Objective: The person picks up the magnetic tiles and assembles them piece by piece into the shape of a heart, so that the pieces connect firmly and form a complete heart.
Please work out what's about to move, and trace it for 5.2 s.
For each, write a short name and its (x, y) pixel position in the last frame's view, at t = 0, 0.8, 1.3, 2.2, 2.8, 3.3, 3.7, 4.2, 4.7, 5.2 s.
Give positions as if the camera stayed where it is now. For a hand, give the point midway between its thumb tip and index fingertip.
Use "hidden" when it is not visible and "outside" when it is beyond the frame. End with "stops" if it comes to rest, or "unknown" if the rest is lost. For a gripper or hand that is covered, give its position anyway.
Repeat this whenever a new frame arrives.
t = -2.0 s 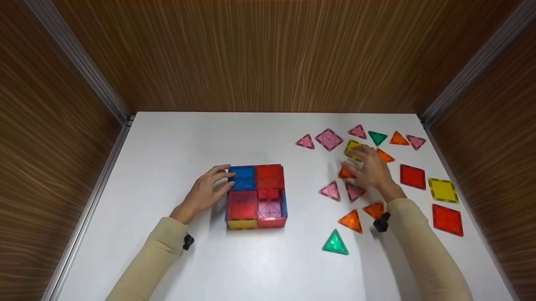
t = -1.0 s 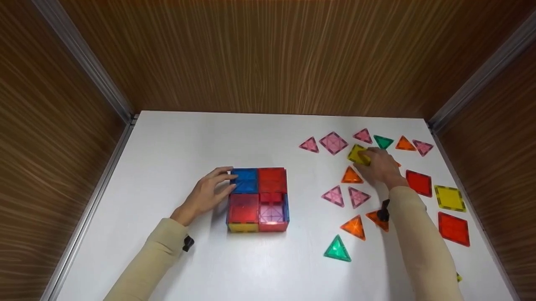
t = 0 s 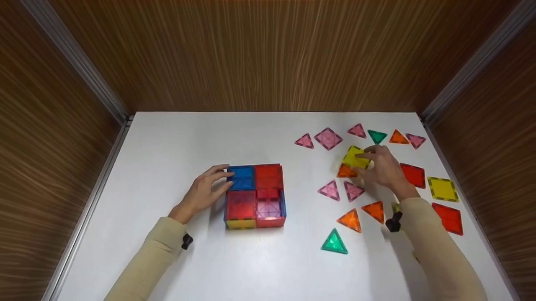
yellow square tile: (356, 158) (303, 188) (273, 206) (269, 204) (264, 200) (239, 192) (238, 191) (211, 183) (195, 181) (196, 180)
multicolored magnetic tile box: (255, 196) (255, 196) (255, 196) (255, 195) (249, 193) (226, 185) (225, 184) (200, 177) (187, 175) (185, 175)
left hand: (238, 177) (238, 178) (238, 178) (238, 184) (233, 183) (211, 173) (210, 181) (184, 174) (176, 173) (210, 184)
right hand: (358, 162) (305, 193) (278, 212) (279, 203) (276, 202) (251, 194) (252, 197) (225, 190) (223, 190) (302, 208)

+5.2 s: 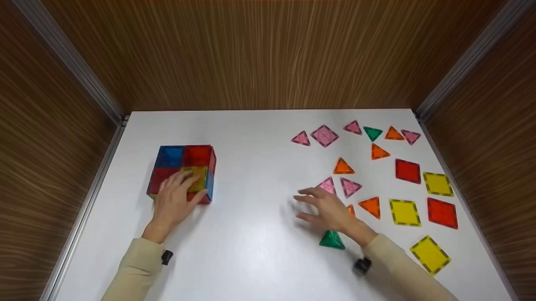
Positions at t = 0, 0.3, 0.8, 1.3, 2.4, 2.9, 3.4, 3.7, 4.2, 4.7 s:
green triangle tile: (332, 239) (332, 239) (330, 238) (310, 221) (251, 192) (251, 191) (252, 191) (253, 191) (256, 192) (261, 194)
pink triangle tile: (327, 186) (327, 186) (327, 186) (327, 186) (327, 186) (327, 186) (327, 186) (325, 187) (321, 187) (291, 192)
left hand: (208, 182) (208, 182) (207, 182) (207, 182) (207, 183) (224, 186) (257, 192) (258, 191) (262, 193) (268, 194)
right hand: (299, 205) (326, 221) (334, 236) (313, 219) (255, 192) (277, 189) (329, 190) (331, 189) (324, 188) (297, 192)

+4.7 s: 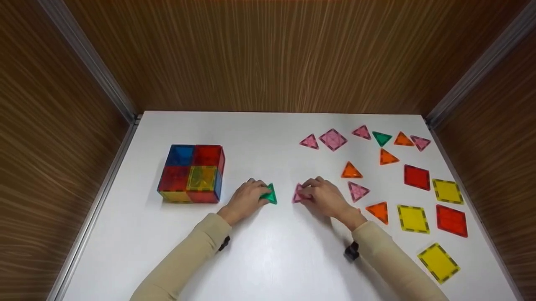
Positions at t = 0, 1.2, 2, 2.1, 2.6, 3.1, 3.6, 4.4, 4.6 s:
pink triangle tile: (299, 194) (287, 196) (286, 197) (286, 197) (286, 197) (285, 197) (286, 197) (280, 190) (278, 187)
orange triangle tile: (355, 219) (355, 219) (337, 217) (329, 213) (301, 206) (295, 204) (296, 203) (290, 196) (288, 192)
left hand: (276, 195) (280, 201) (280, 202) (280, 202) (280, 202) (281, 201) (284, 198) (278, 186) (275, 183)
right hand: (304, 195) (340, 204) (340, 214) (333, 211) (305, 204) (301, 201) (300, 199) (296, 188) (293, 185)

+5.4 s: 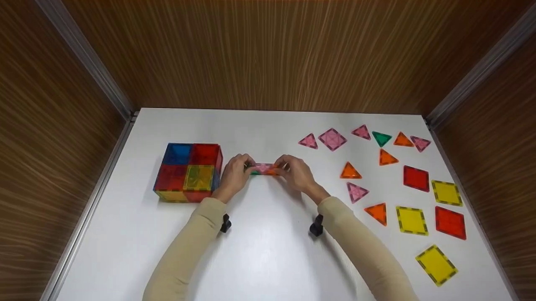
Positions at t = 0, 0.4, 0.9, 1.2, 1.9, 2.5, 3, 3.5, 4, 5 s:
pink triangle tile: (309, 141) (309, 141) (309, 141) (308, 141) (313, 157) (306, 186) (307, 186) (307, 186) (308, 187) (304, 204)
pink triangle tile: (356, 192) (356, 192) (356, 192) (356, 192) (356, 192) (356, 192) (356, 193) (356, 193) (354, 193) (315, 203)
left hand: (260, 164) (260, 165) (260, 164) (259, 164) (259, 164) (259, 164) (259, 160) (305, 192) (312, 196) (306, 211)
right hand: (278, 167) (279, 167) (301, 154) (312, 151) (322, 167) (317, 193) (332, 191) (361, 194) (360, 193) (320, 202)

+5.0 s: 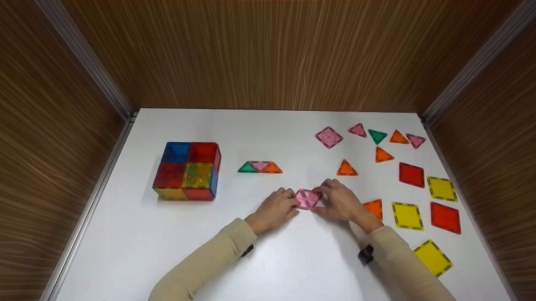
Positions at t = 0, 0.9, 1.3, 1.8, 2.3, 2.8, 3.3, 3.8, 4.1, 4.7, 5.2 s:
pink triangle tile: (301, 201) (303, 201) (295, 200) (293, 200) (294, 200) (292, 200) (291, 200) (279, 198) (266, 193) (249, 183) (249, 183)
pink triangle tile: (312, 198) (313, 196) (306, 196) (304, 196) (303, 195) (301, 195) (300, 195) (290, 196) (276, 191) (260, 181) (260, 180)
orange triangle tile: (346, 169) (345, 169) (338, 185) (320, 199) (312, 201) (311, 201) (309, 202) (301, 201) (287, 195) (271, 184) (271, 184)
left hand: (303, 207) (312, 199) (305, 198) (304, 198) (303, 198) (301, 197) (299, 195) (286, 192) (273, 188) (256, 178) (256, 177)
right hand: (317, 199) (346, 168) (339, 182) (323, 198) (317, 199) (314, 199) (314, 197) (304, 195) (292, 189) (274, 180) (274, 180)

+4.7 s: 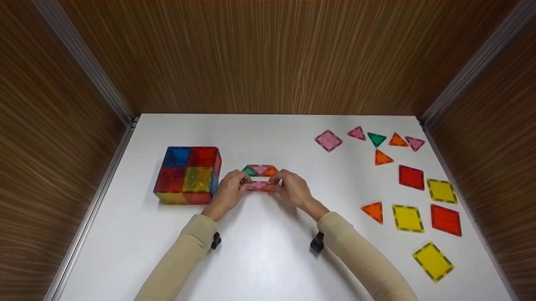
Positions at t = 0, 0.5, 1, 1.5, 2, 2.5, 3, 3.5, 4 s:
orange triangle tile: (374, 212) (374, 212) (374, 212) (374, 212) (373, 212) (373, 211) (349, 212) (291, 219) (267, 224)
right hand: (275, 184) (274, 183) (306, 188) (361, 201) (378, 210) (378, 210) (354, 209) (296, 217) (272, 222)

